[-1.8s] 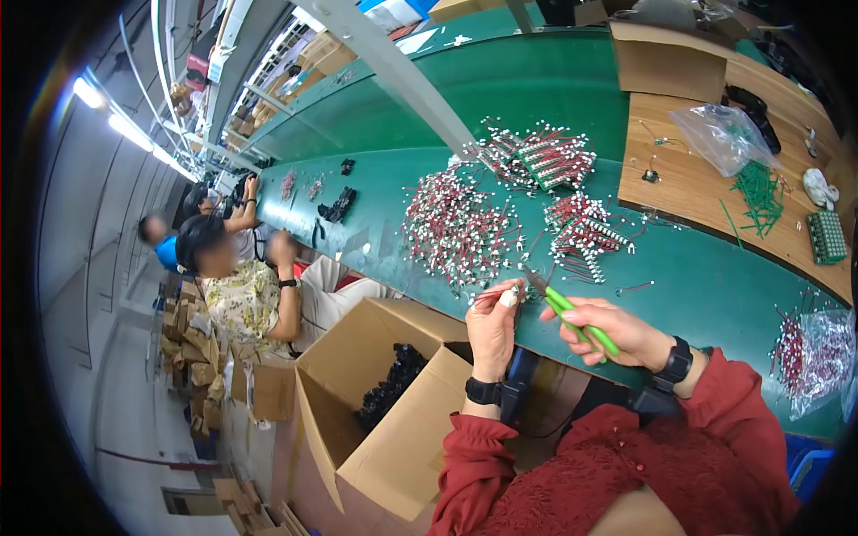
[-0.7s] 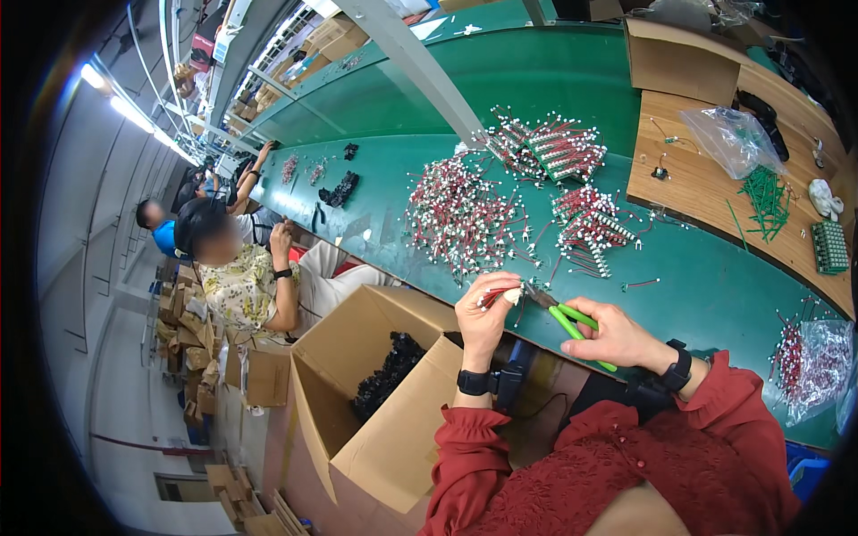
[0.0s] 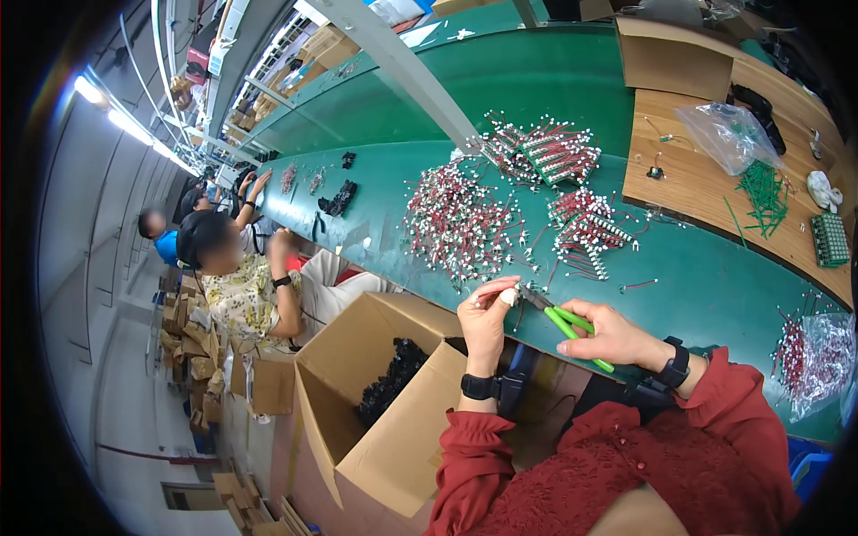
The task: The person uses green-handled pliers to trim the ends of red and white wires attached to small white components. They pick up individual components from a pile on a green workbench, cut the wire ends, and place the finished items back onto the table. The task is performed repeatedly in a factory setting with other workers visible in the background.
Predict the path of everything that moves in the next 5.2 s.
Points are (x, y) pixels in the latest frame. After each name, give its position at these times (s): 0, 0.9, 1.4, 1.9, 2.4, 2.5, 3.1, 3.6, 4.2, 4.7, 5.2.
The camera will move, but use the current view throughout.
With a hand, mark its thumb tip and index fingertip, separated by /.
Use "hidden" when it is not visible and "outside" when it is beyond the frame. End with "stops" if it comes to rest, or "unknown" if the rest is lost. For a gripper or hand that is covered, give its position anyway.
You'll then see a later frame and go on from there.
green-handled pliers: (562, 316) (556, 316) (568, 323) (550, 290) (617, 342) (621, 337) (634, 278) (652, 283) (666, 339) (641, 299) (614, 318)
circuit board strip with red wires: (504, 292) (501, 295) (510, 298) (496, 264) hidden hidden hidden hidden hidden hidden hidden
circuit board strip with red wires: (593, 263) (593, 263) (593, 263) (593, 263) (593, 263) (593, 263) (593, 263) (603, 301) (590, 309) (563, 299) (547, 307)
left hand: (512, 292)/(510, 283) (511, 295)/(508, 284) (517, 305)/(513, 298) (490, 273)/(484, 255) (521, 285)/(519, 255) (503, 264)/(499, 241) (576, 292)/(575, 290) (540, 304)/(552, 283) (559, 310)/(570, 294) (546, 300)/(547, 284) (523, 303)/(538, 298)
right hand: (562, 350)/(558, 321) (559, 351)/(557, 317) (574, 354)/(564, 327) (553, 286)/(534, 311) (642, 347)/(603, 367) (647, 342)/(606, 360) (643, 270)/(617, 293) (660, 265)/(635, 300) (662, 372)/(655, 352) (644, 286)/(626, 313) (623, 366)/(613, 321)

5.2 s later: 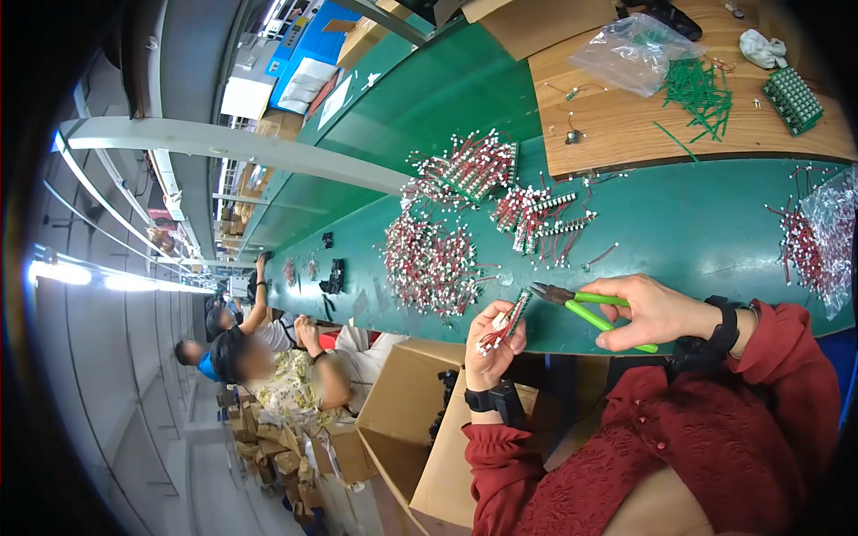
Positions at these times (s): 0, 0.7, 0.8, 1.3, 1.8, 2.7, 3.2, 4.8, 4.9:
green-handled pliers: (581, 303) (586, 312) (584, 307) (568, 319) (550, 311) (555, 317) (547, 297) (542, 316) (542, 321)
circuit board strip with red wires: (511, 319) (510, 321) (508, 313) (492, 326) (476, 328) (481, 328) (471, 325) stops
left hand: (496, 320)/(511, 309) (487, 324)/(508, 303) (482, 337)/(495, 299) (514, 320)/(510, 305) (494, 324)/(489, 311) (508, 320)/(500, 311) (494, 313)/(486, 307) stops
right hand: (604, 346)/(583, 304) (606, 338)/(582, 320) (601, 332)/(580, 322) (591, 353)/(572, 326) (567, 329)/(547, 332) (581, 344)/(560, 319) (554, 309)/(541, 314) (549, 337)/(544, 323) (551, 345)/(545, 326)

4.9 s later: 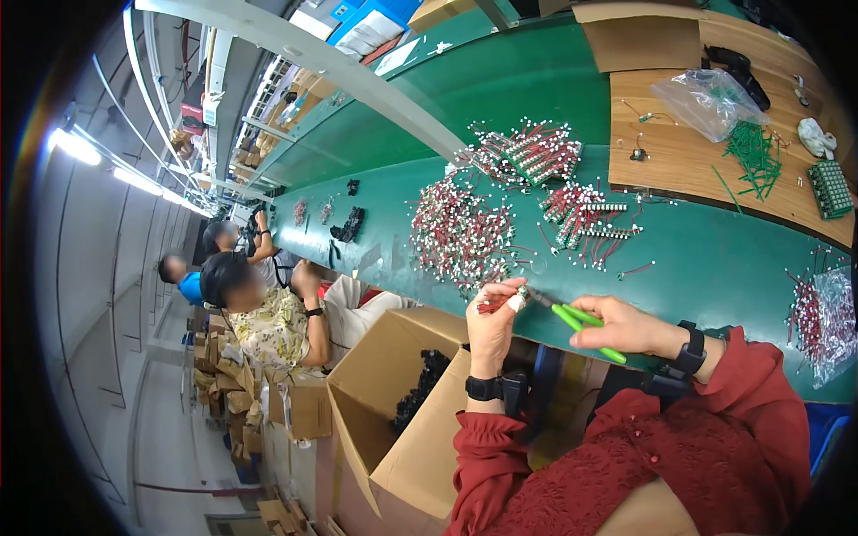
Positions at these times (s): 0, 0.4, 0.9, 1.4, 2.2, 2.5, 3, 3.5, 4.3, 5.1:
green-handled pliers: (570, 315) (572, 319) (567, 311) (566, 295) (563, 296) (558, 309) (567, 300) (564, 300) (563, 303) (570, 310)
circuit board strip with red wires: (504, 299) (504, 303) (502, 294) (496, 293) (497, 285) (498, 286) (504, 280) (502, 288) (503, 284) (512, 292)
left hand: (520, 300)/(512, 287) (519, 305)/(512, 297) (517, 296)/(511, 287) (509, 295)/(504, 286) (508, 288)/(505, 279) (512, 289)/(507, 280) (512, 284)/(509, 275) (514, 286)/(512, 277) (514, 283)/(513, 275) (522, 293)/(522, 282)
right hand: (575, 340)/(568, 322) (580, 344)/(569, 333) (571, 338)/(566, 319) (571, 308)/(556, 315) (565, 307)/(553, 315) (566, 337)/(565, 313) (561, 314)/(553, 308) (572, 336)/(573, 301) (566, 326)/(562, 309) (577, 342)/(575, 308)

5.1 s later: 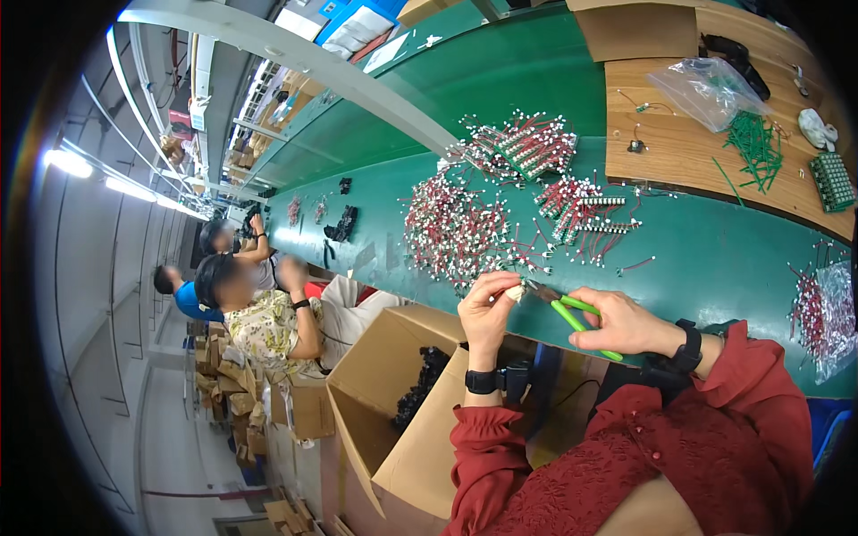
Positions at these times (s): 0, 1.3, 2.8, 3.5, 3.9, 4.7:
green-handled pliers: (567, 308) (673, 252) (668, 260) (655, 280) (656, 279) (635, 302)
circuit board strip with red wires: (603, 230) (603, 230) (528, 222) (573, 229) (561, 249) (567, 295)
left hand: (517, 291)/(516, 281) (538, 272)/(543, 253) (514, 224)/(507, 199) (537, 257)/(537, 223) (536, 257)/(545, 228) (574, 263)/(579, 265)
right hand: (575, 342)/(572, 306) (693, 255)/(654, 270) (680, 253)/(652, 283) (661, 306)/(635, 289) (661, 306)/(635, 287) (647, 342)/(628, 306)

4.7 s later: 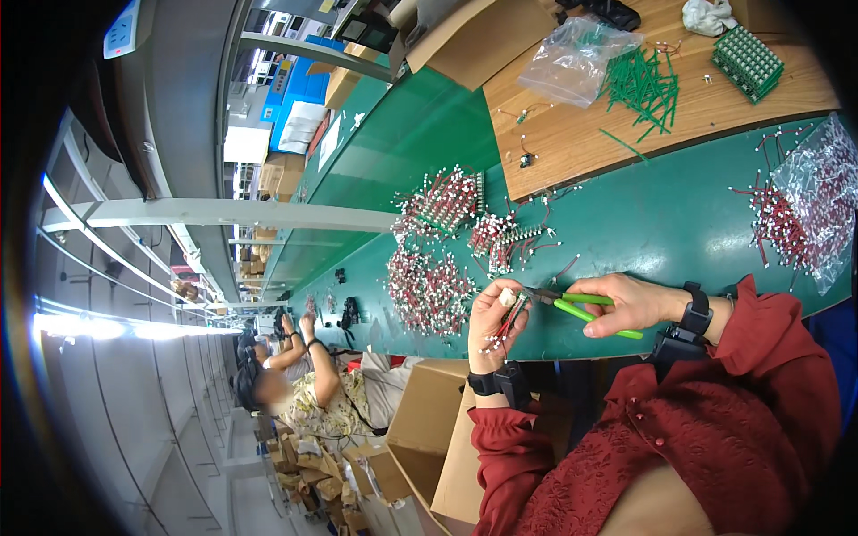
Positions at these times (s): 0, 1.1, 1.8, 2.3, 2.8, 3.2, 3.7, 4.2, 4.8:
green-handled pliers: (571, 303) (569, 309) (545, 314) (546, 331) (535, 296) (545, 317) (539, 332) (539, 334) (519, 322)
circuit board strip with red wires: (509, 319) (486, 313) (473, 344) (472, 344) (470, 344) (458, 339) (466, 344) (467, 349) (463, 335)
left hand: (507, 291)/(514, 289) (511, 331)/(484, 301) (498, 328)/(490, 319) (499, 333)/(495, 325) (490, 329)/(487, 321) (480, 326)/(474, 321) (494, 337)/(484, 331) (497, 341)/(486, 335) (481, 332)/(476, 324)
right hand: (590, 337)/(571, 306) (584, 334)/(561, 318) (561, 335)/(545, 309) (562, 355)/(550, 344) (565, 309)/(536, 283) (559, 351)/(543, 324) (559, 361)/(538, 329) (562, 362)/(540, 328) (535, 346)/(517, 347)

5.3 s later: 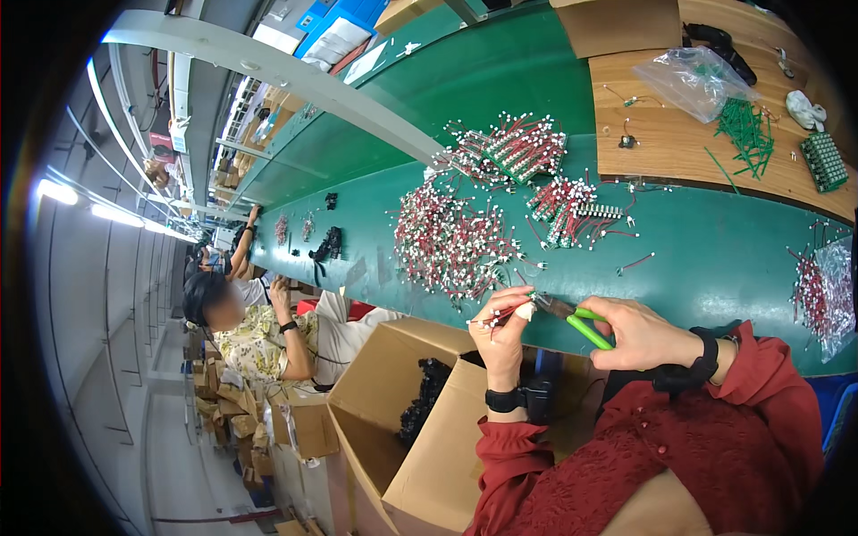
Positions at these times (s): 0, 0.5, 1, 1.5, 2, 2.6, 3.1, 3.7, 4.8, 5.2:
green-handled pliers: (579, 319) (581, 323) (583, 330) (609, 300) (578, 312) (574, 321) (574, 322) (587, 325) (582, 310) (579, 314)
circuit board strip with red wires: (509, 312) (507, 317) (513, 319) (484, 322) (507, 299) (512, 305) (511, 306) (516, 301) (512, 291) (511, 294)
left hand: (531, 307)/(523, 300) (529, 313)/(522, 306) (529, 319)/(522, 310) (502, 310)/(499, 306) (520, 298)/(500, 271) (529, 309)/(509, 284) (527, 311)/(519, 293) (533, 300)/(528, 289) (529, 292)/(523, 283) (527, 293)/(521, 284)
right hand: (597, 359)/(585, 316) (597, 359)/(584, 324) (597, 365)/(585, 345) (611, 351)/(589, 330) (582, 349)/(579, 323) (588, 359)/(580, 331) (590, 355)/(581, 328) (597, 352)/(578, 342) (594, 347)/(582, 313) (594, 347)/(580, 307)

